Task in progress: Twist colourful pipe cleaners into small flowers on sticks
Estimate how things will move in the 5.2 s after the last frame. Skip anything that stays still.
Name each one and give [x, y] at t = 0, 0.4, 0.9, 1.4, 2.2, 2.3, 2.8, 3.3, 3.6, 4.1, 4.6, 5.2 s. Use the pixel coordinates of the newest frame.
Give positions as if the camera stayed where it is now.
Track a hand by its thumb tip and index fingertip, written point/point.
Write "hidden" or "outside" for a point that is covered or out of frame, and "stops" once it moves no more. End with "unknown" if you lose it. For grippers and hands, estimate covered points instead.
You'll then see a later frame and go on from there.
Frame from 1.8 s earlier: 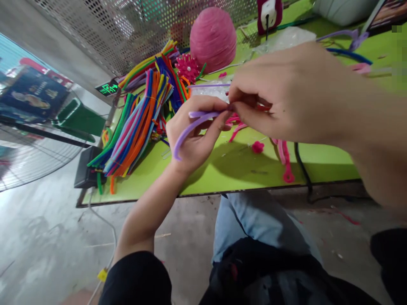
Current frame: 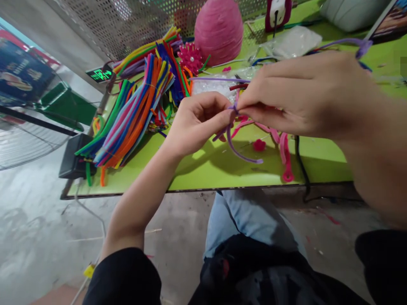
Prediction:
purple pipe cleaner flower: [233, 114] [234, 111] [237, 107] [234, 119] [235, 111] [236, 108] [240, 119] [240, 118] [234, 104] [233, 97] [236, 110] [234, 106]
left hand: [235, 109]/[221, 114] [240, 115]/[225, 115] [244, 114]/[227, 116] [244, 116]/[226, 110] [249, 117]/[228, 119] [248, 118]/[229, 116] [242, 125]/[227, 128] [236, 119]/[216, 125] [239, 105]/[219, 119] [241, 99]/[226, 108] [243, 109]/[235, 113] [235, 109]/[224, 112]
right hand: [236, 108]/[241, 111] [241, 109]/[244, 107] [243, 100]/[240, 102] [241, 108]/[245, 113] [239, 104]/[240, 108] [240, 102]/[239, 106] [244, 111]/[250, 114] [238, 116]/[255, 116] [237, 103]/[245, 104] [235, 102]/[247, 106] [241, 109]/[248, 111] [235, 105]/[250, 110]

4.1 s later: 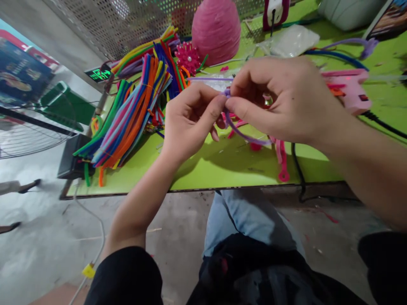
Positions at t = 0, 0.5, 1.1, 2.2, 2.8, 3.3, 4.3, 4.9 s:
purple pipe cleaner flower: [227, 98] [230, 111] [229, 107] [230, 119] [234, 123] [245, 137] [230, 105] [231, 99]
left hand: [235, 100]/[221, 109] [237, 110]/[229, 114] [230, 110]/[219, 112] [236, 116]/[225, 123] [228, 124]/[229, 124] [229, 135]/[237, 137] [240, 112]/[221, 119] [237, 114]/[225, 111]
right hand: [229, 103]/[241, 107] [235, 110]/[242, 112] [230, 106]/[244, 111] [234, 119]/[242, 126] [225, 126]/[238, 126] [229, 131]/[248, 129] [249, 64]/[252, 72] [239, 87]/[231, 96]

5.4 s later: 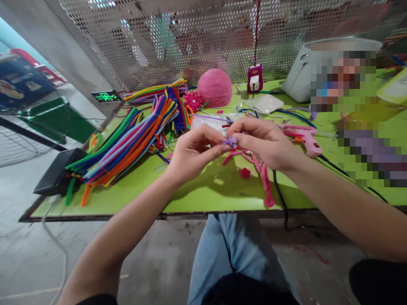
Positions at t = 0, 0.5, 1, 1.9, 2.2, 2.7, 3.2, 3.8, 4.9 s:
purple pipe cleaner flower: [231, 142] [234, 146] [225, 134] [233, 151] [226, 135] [226, 143] [222, 130] [227, 135] [229, 127]
left hand: [236, 161]/[226, 148] [240, 158]/[233, 149] [235, 134]/[219, 139] [250, 159]/[228, 161] [241, 143]/[223, 151] [237, 143]/[224, 144] [224, 126]/[218, 133] [232, 136]/[222, 138] [208, 124]/[213, 123]
right hand: [228, 140]/[230, 143] [225, 148]/[235, 147] [223, 139]/[226, 135] [232, 148]/[240, 152] [224, 137]/[236, 140] [217, 149]/[233, 147] [214, 141]/[228, 141] [222, 134]/[232, 141] [229, 128]/[223, 130]

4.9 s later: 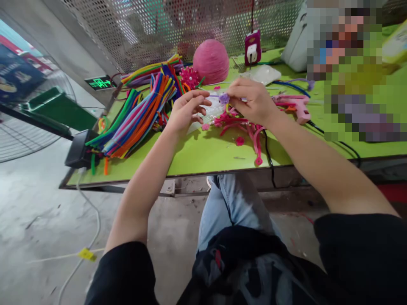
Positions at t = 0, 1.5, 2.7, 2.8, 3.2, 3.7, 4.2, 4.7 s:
purple pipe cleaner flower: [224, 99] [220, 105] [218, 109] [219, 108] [217, 98] [219, 100] [220, 102] [217, 97]
left hand: [205, 98]/[209, 97] [225, 109]/[218, 114] [218, 106]/[215, 114] [218, 103]/[215, 111] [215, 103]/[212, 105] [216, 99]/[215, 108] [218, 101]/[218, 103] [215, 100]/[212, 103]
right hand: [224, 100]/[219, 104] [217, 115]/[228, 115] [215, 115]/[222, 120] [217, 110]/[224, 116] [212, 107]/[223, 108] [216, 107]/[223, 109] [218, 100]/[223, 103] [211, 106]/[220, 102]

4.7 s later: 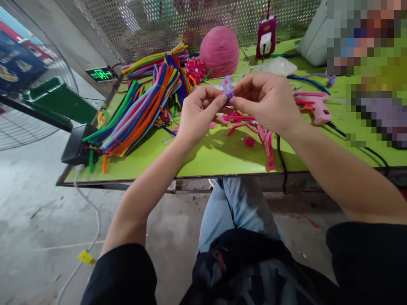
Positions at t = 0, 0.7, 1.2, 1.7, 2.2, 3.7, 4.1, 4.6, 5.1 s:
purple pipe cleaner flower: [228, 91] [231, 100] [229, 90] [230, 106] [233, 119] [235, 99] [234, 109] [228, 97] [225, 121]
left hand: [226, 95]/[221, 99] [231, 106]/[224, 105] [229, 100]/[223, 99] [230, 104]/[219, 107] [236, 117]/[224, 119] [226, 90]/[225, 105] [234, 107]/[229, 118] [227, 102]/[219, 109] [240, 113]/[218, 126]
right hand: [221, 102]/[232, 97] [222, 103]/[236, 105] [223, 101]/[238, 99] [224, 110]/[235, 114] [231, 120]/[242, 126] [234, 93]/[246, 104] [230, 101]/[241, 111] [230, 100]/[233, 93] [239, 115]/[234, 106]

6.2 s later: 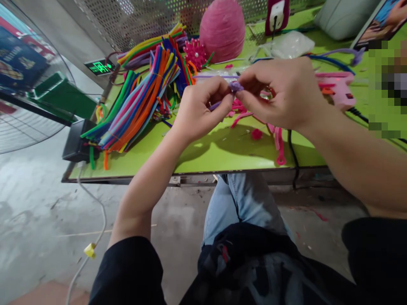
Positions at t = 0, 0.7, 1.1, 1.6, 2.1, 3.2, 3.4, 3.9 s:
purple pipe cleaner flower: [233, 88] [236, 99] [238, 104] [236, 103] [239, 99] [239, 92] [238, 86] [239, 105]
left hand: [232, 95]/[220, 106] [243, 111]/[234, 115] [241, 106]/[230, 119] [232, 107]/[226, 113] [244, 113]/[223, 116] [236, 97]/[232, 105] [238, 89]/[229, 103] [241, 111]/[236, 115]
right hand: [237, 94]/[241, 100] [240, 111]/[258, 108] [242, 106]/[258, 103] [243, 102]/[252, 106] [238, 103]/[255, 107] [242, 95]/[255, 101] [238, 98]/[231, 86] [239, 110]/[241, 111]

